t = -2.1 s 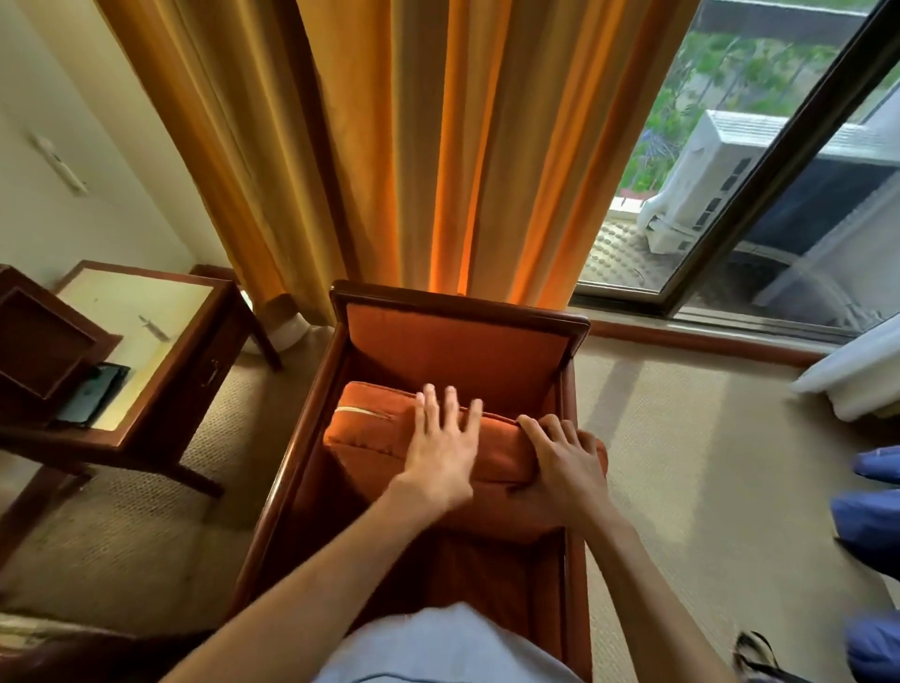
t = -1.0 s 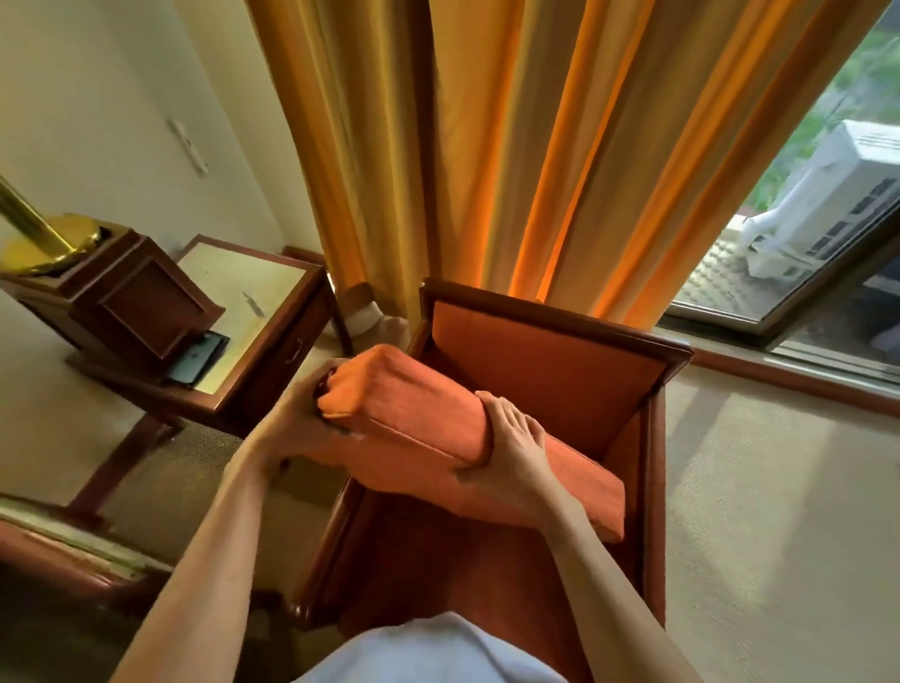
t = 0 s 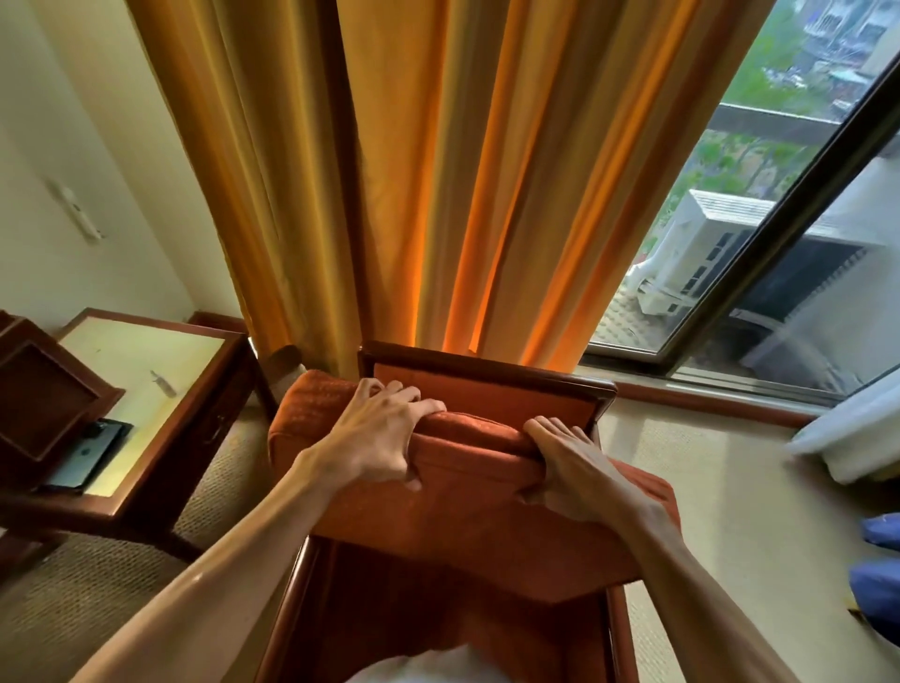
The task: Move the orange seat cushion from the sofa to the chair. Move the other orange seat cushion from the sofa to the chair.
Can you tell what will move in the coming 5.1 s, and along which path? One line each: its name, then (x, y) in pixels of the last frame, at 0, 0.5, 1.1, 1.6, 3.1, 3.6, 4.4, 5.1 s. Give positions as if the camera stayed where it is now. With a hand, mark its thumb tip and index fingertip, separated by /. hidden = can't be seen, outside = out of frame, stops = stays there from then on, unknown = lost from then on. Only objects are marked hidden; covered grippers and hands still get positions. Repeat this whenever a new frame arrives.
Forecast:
orange seat cushion: (471, 482) (478, 411) (485, 424) (482, 415) outside hidden hidden hidden
left hand: (430, 486)/(448, 401) (437, 413)/(445, 362) (453, 422)/(454, 372) (460, 427)/(464, 373) unknown
right hand: (518, 497)/(518, 439) (509, 416)/(505, 377) (532, 448)/(539, 392) (491, 427)/(485, 382) unknown

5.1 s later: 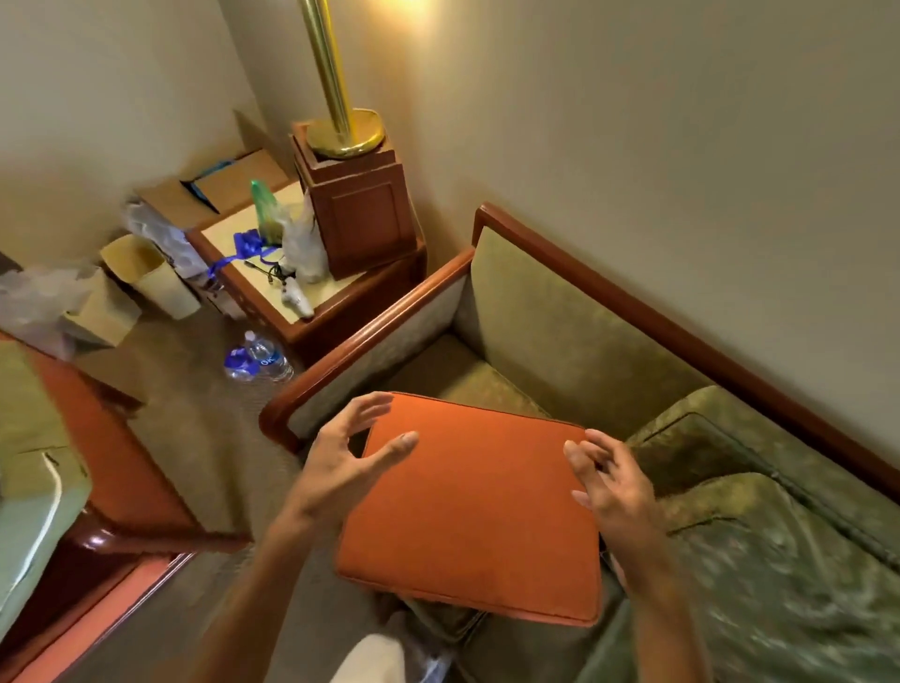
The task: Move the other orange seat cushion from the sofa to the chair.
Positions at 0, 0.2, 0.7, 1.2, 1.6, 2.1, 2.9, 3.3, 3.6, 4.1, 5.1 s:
orange seat cushion: (475, 507) (475, 507) (474, 491) (483, 473) (500, 469) (479, 509) (596, 624) (525, 518) (509, 477) (519, 478) (516, 490)
left hand: (414, 438)/(398, 391) (427, 385)/(408, 353) (452, 399)/(446, 387) (478, 373)/(471, 375) (437, 455)/(442, 400) (413, 507)/(425, 429) (539, 606)/(618, 482) (432, 447)/(489, 364) (424, 418)/(468, 337) (565, 561)/(658, 470) (446, 443)/(491, 353)
right hand: (570, 445)/(580, 427) (513, 398)/(527, 393) (503, 411)/(504, 409) (534, 404)/(534, 403) (513, 493)/(536, 471) (607, 610)/(633, 509) (559, 590)/(611, 489) (480, 493)/(580, 430) (583, 602)/(661, 502) (579, 581)/(691, 530) (480, 486)/(560, 424)

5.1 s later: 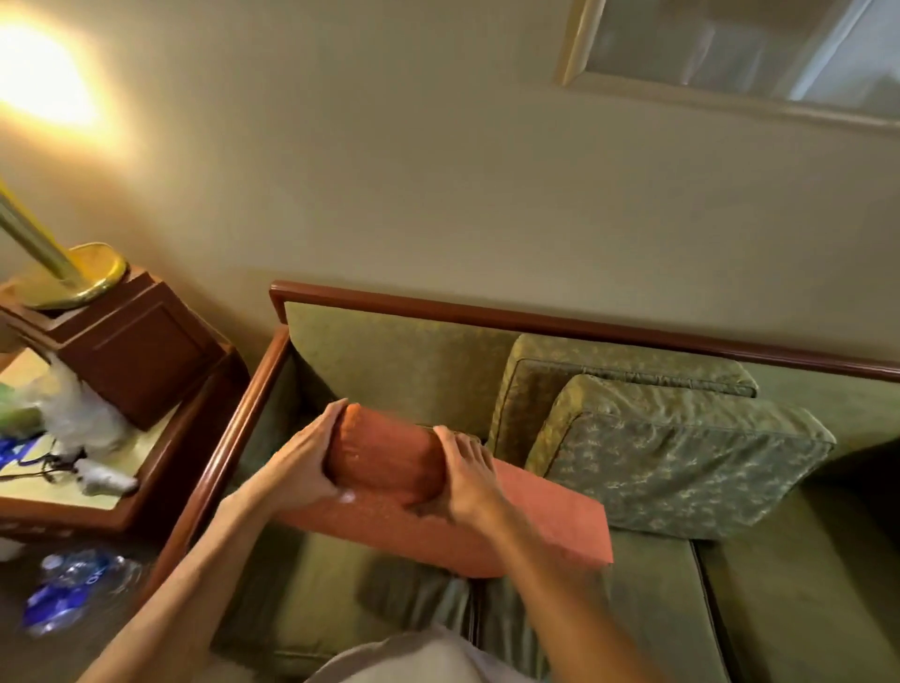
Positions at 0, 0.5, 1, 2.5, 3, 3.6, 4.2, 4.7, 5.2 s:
orange seat cushion: (436, 496) (349, 495) (379, 474) hidden hidden hidden hidden hidden hidden
left hand: (359, 498)/(355, 402) (275, 520)/(246, 435) (356, 518)/(341, 441) unknown
right hand: (407, 513)/(439, 423) (426, 535)/(442, 453) (413, 518)/(436, 451) unknown

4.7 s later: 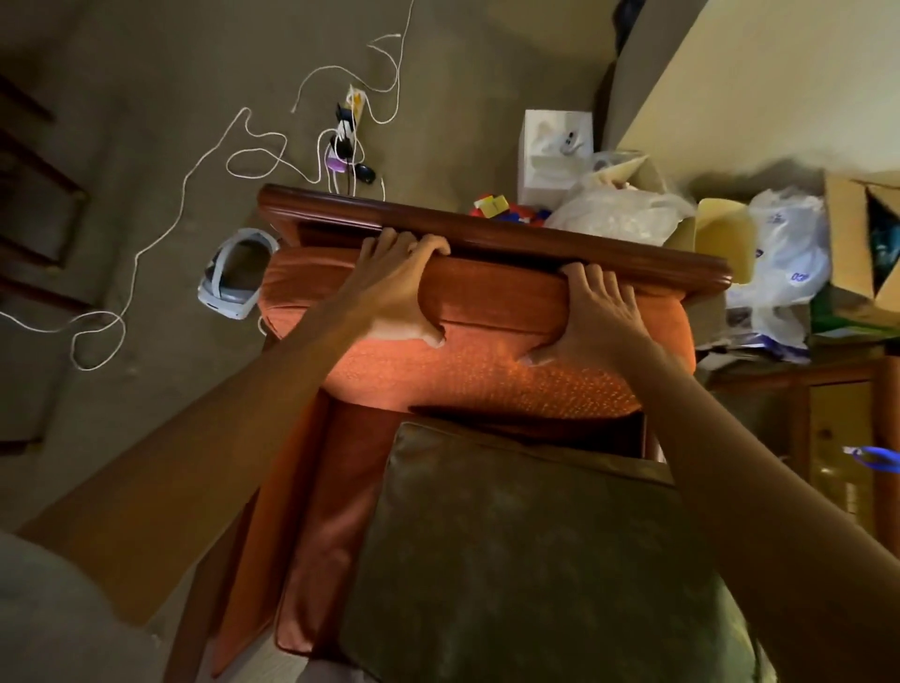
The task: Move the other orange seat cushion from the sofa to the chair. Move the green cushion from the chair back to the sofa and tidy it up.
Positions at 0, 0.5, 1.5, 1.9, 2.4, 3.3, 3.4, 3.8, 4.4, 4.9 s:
orange seat cushion: (478, 331) (487, 341) (434, 425) (434, 425) (434, 425) hidden hidden hidden hidden hidden
green patterned cushion: (541, 563) (541, 563) outside outside hidden hidden hidden outside hidden hidden
left hand: (445, 348)/(444, 253) (400, 339)/(405, 249) (412, 532)/(439, 476) (414, 666)/(469, 584) unknown
right hand: (520, 357)/(559, 266) (569, 360)/(609, 280) (498, 587)/(535, 534) outside unknown

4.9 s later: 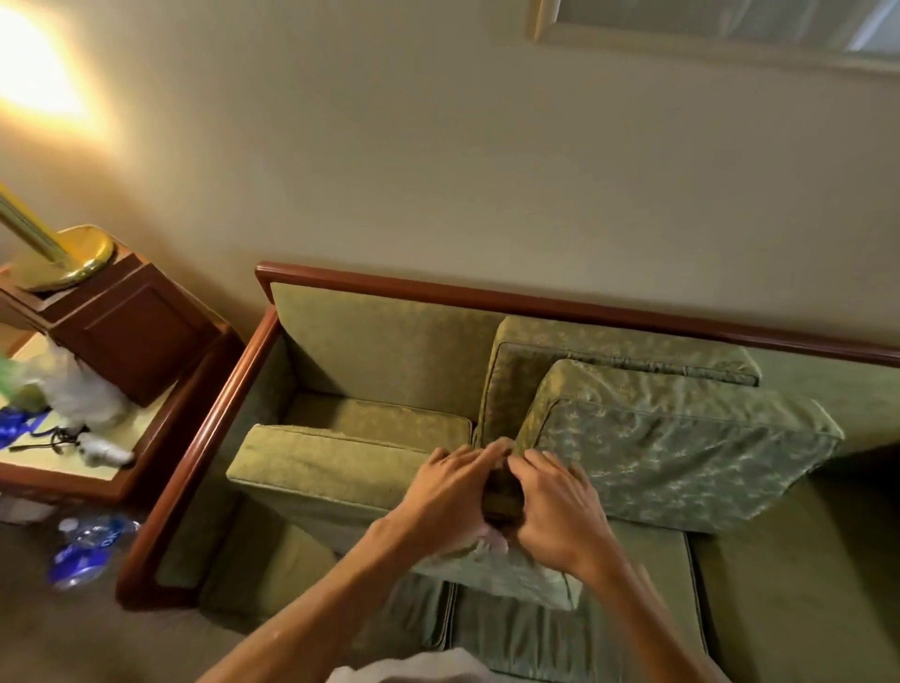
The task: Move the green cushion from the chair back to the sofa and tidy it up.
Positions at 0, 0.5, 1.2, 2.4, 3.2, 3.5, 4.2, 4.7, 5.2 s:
green patterned cushion: (408, 507) (444, 496) (413, 478) (411, 502) (379, 469) (383, 398) (393, 394) (377, 388) (377, 388)
left hand: (502, 552)/(511, 441) (313, 505)/(323, 417) (511, 545)/(549, 458) (255, 511)/(259, 413) (296, 448)/(288, 386) (304, 371)/(299, 319) (337, 352)/(327, 300) (267, 279)/(265, 281) (473, 367)/(472, 344)
right hand: (488, 527)/(501, 471) (387, 533)/(415, 416) (495, 553)/(529, 475) (475, 552)/(484, 463) (422, 455)/(431, 405) (416, 374)/(427, 328) (433, 362)/(446, 317) (422, 296)/(451, 291) (561, 406)/(569, 397)

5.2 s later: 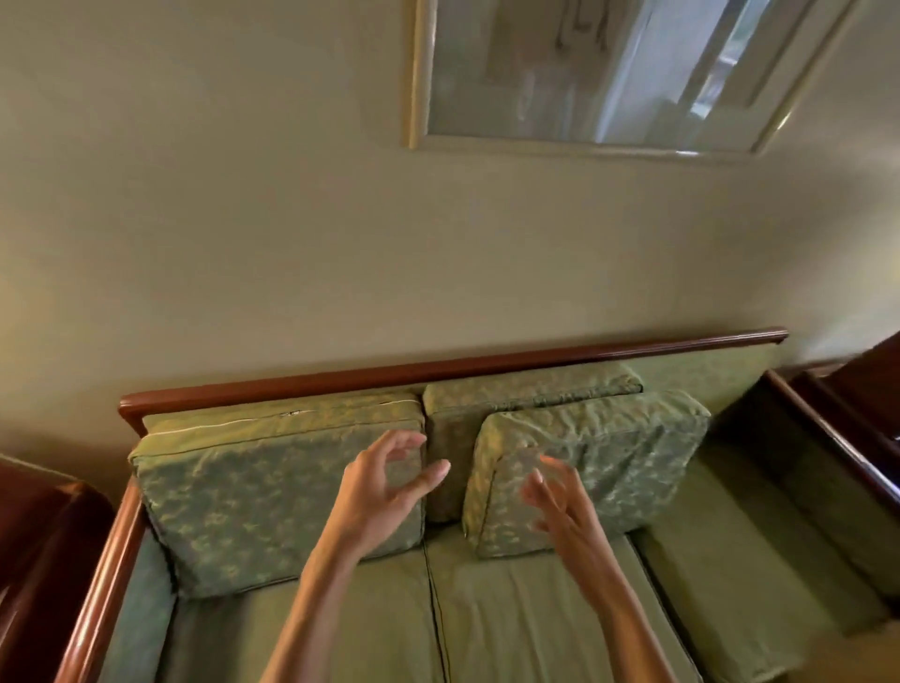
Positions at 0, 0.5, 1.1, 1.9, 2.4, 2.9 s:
wrinkled green patterned cushion: (584, 468) (584, 468) (577, 466) (616, 502) (720, 425) (686, 413)
left hand: (447, 467)/(430, 438) (724, 551)/(667, 519) (608, 442)/(564, 403) (679, 490)/(622, 458) (765, 408)/(727, 369) (687, 388)/(667, 353)
right hand: (533, 476)/(532, 462) (828, 561)/(795, 548) (702, 427)/(692, 419) (744, 469)/(698, 421) (834, 391)/(797, 358) (785, 382)/(774, 346)

